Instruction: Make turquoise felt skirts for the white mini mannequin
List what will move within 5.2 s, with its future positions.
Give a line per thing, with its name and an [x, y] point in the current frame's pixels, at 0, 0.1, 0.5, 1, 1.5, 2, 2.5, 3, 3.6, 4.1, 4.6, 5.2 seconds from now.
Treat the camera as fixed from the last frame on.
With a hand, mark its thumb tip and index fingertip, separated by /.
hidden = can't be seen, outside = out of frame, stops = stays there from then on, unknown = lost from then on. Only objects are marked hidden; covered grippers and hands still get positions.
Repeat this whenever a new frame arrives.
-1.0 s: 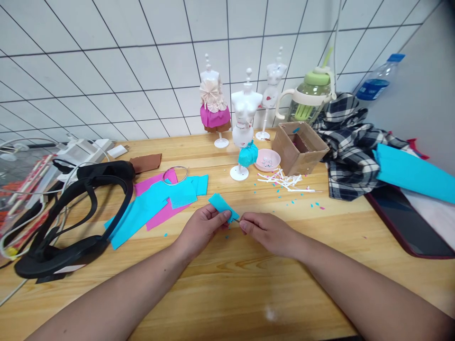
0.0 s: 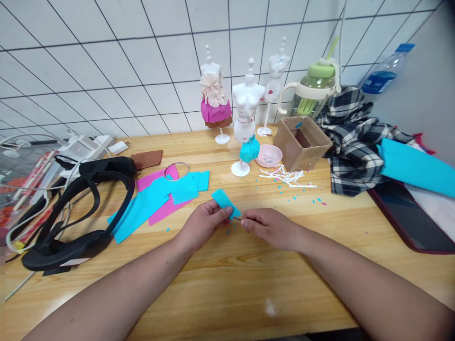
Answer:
black thread snips: [240, 219] [239, 218] [246, 234] [246, 234] [244, 232] [240, 218] [240, 218] [241, 219] [242, 220] [245, 232] stops
right hand: [241, 222]/[248, 233] [241, 221]/[249, 233] [233, 223]/[236, 231] [234, 221]/[231, 228] [234, 223]/[237, 231] [241, 222]/[243, 229] [242, 221]/[244, 229] [241, 223]/[248, 233] [242, 221]/[254, 233] [234, 222]/[237, 230] [233, 220]/[233, 225] [233, 220]/[234, 227]

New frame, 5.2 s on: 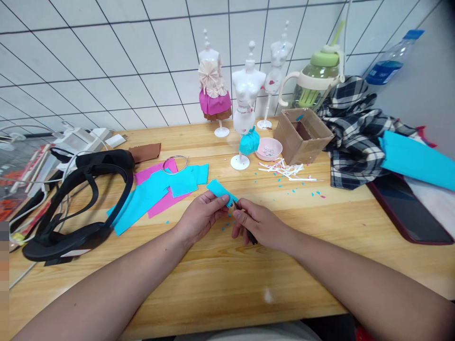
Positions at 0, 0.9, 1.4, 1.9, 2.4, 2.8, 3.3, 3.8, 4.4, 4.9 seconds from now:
small turquoise felt piece: [220, 191] [221, 192] [223, 193] [223, 193] [222, 192] [221, 190] [221, 190] [221, 190] [225, 195] [228, 197]
black thread snips: [245, 223] [241, 206] [240, 207] [241, 208] [241, 208] [245, 219] [245, 218] [246, 218] [245, 205] [243, 208]
left hand: [230, 197]/[229, 199] [231, 198]/[230, 198] [232, 200]/[231, 201] [232, 201]/[231, 199] [231, 200]/[230, 198] [230, 196]/[231, 197] [231, 197]/[232, 198] [231, 198]/[231, 197] [233, 202]/[233, 199] [238, 205]/[238, 203]
right hand: [232, 213]/[233, 219] [241, 208]/[244, 221] [240, 209]/[242, 221] [239, 212]/[242, 222] [240, 210]/[247, 222] [234, 213]/[237, 219] [234, 211]/[238, 218] [235, 212]/[238, 220] [248, 202]/[251, 215] [248, 206]/[255, 218]

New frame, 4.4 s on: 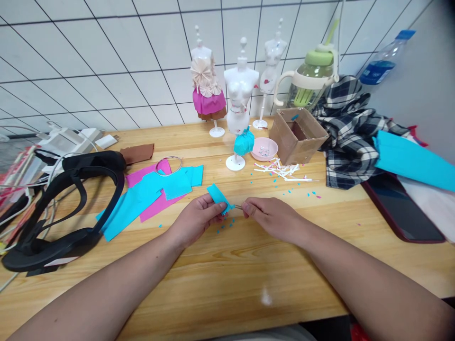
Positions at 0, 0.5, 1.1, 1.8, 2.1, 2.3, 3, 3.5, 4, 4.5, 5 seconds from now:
small turquoise felt piece: [219, 197] [222, 200] [223, 201] [224, 202] [224, 202] [225, 203] [219, 197] [176, 178] [179, 179] [206, 196] [218, 204]
black thread snips: [240, 207] [238, 211] [240, 215] [241, 214] [241, 215] [240, 215] [249, 203] [248, 236] [257, 201] [266, 197] [247, 206]
left hand: [228, 205]/[228, 202] [232, 208]/[233, 205] [235, 210]/[234, 209] [235, 212]/[235, 210] [235, 213]/[235, 211] [236, 213]/[235, 212] [227, 205]/[229, 201] [191, 181]/[185, 189] [194, 181]/[188, 189] [217, 199]/[215, 206] [228, 213]/[229, 211]
right hand: [243, 204]/[247, 217] [243, 209]/[251, 220] [242, 212]/[251, 223] [244, 212]/[254, 224] [243, 212]/[253, 224] [243, 214]/[255, 226] [233, 212]/[233, 206] [229, 229]/[218, 251] [248, 184]/[241, 185] [252, 186]/[244, 193] [238, 210]/[232, 205]

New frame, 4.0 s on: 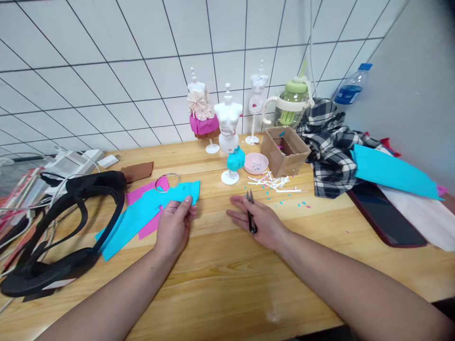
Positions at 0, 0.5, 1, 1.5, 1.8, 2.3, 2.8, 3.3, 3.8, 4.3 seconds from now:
small turquoise felt piece: [178, 196] [203, 211] [215, 218] [221, 220] [222, 222] [224, 227] [225, 230] [225, 225] [227, 232] [213, 228]
black thread snips: [251, 213] [258, 210] [243, 219] [244, 221] [245, 218] [248, 216] [246, 216] [259, 200] [249, 211] [237, 211]
left hand: [192, 198]/[186, 205] [214, 213]/[212, 221] [224, 227]/[225, 225] [223, 227]/[225, 229] [219, 226]/[217, 230] [216, 226]/[214, 242] [216, 235]/[217, 249] [212, 229]/[213, 245] [223, 223]/[224, 226] [211, 211]/[210, 217]
right hand: [242, 198]/[236, 198] [245, 200]/[239, 207] [233, 223]/[228, 218] [232, 224]/[230, 227] [234, 223]/[235, 224] [235, 218]/[235, 222] [227, 230]/[229, 213] [241, 206]/[242, 205] [231, 223]/[233, 220] [236, 210]/[233, 222]

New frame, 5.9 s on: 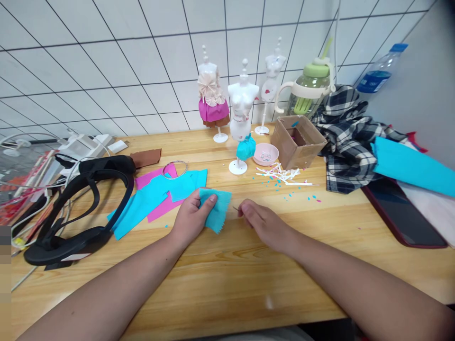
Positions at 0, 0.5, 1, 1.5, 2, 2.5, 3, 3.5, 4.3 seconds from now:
small turquoise felt piece: [216, 209] [220, 211] [221, 211] [221, 210] [223, 212] [224, 214] [224, 214] [224, 213] [221, 208]
left hand: [220, 196]/[216, 200] [223, 200]/[221, 206] [223, 201]/[221, 207] [223, 201]/[221, 206] [226, 204]/[224, 208] [227, 205]/[224, 209] [227, 206]/[225, 209] [227, 206]/[225, 210] [223, 199]/[223, 201]
right hand: [243, 206]/[241, 218] [238, 210]/[239, 222] [236, 212]/[240, 224] [238, 213]/[241, 225] [238, 216]/[244, 229] [238, 216]/[242, 228] [238, 216]/[241, 228] [237, 218]/[242, 229] [238, 211]/[239, 224]

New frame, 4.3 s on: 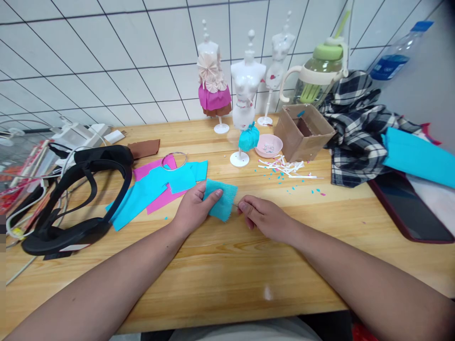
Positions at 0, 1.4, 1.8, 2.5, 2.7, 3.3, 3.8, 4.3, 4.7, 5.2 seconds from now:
black thread snips: [238, 206] [239, 205] [238, 205] [239, 206] [238, 208] [235, 216] stops
right hand: [239, 203]/[239, 216] [241, 202]/[242, 215] [239, 204]/[242, 216] [240, 203]/[243, 216] [239, 205]/[243, 218] [235, 212]/[244, 227] [234, 213]/[243, 226] [235, 212]/[240, 225] [235, 208]/[238, 222] [234, 209]/[236, 223]

